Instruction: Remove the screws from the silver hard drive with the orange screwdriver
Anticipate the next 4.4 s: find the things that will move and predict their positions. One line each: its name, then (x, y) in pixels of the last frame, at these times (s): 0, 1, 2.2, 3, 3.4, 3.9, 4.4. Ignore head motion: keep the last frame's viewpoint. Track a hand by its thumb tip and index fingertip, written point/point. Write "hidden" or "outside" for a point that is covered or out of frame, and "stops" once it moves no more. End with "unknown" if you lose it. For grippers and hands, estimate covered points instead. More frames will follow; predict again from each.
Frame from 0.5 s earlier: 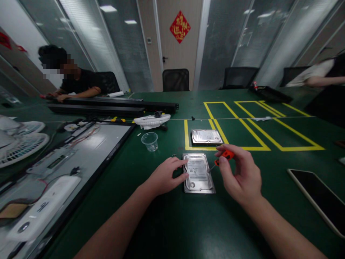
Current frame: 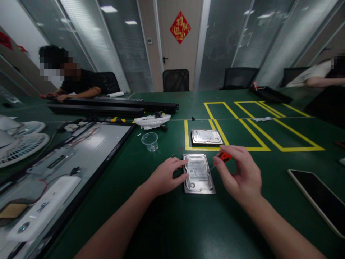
right hand: (216, 160)/(219, 147) (219, 161)/(223, 145) (223, 160)/(222, 145) (223, 160)/(222, 145) (217, 161)/(221, 146) (216, 162)/(219, 146) (220, 162)/(221, 146)

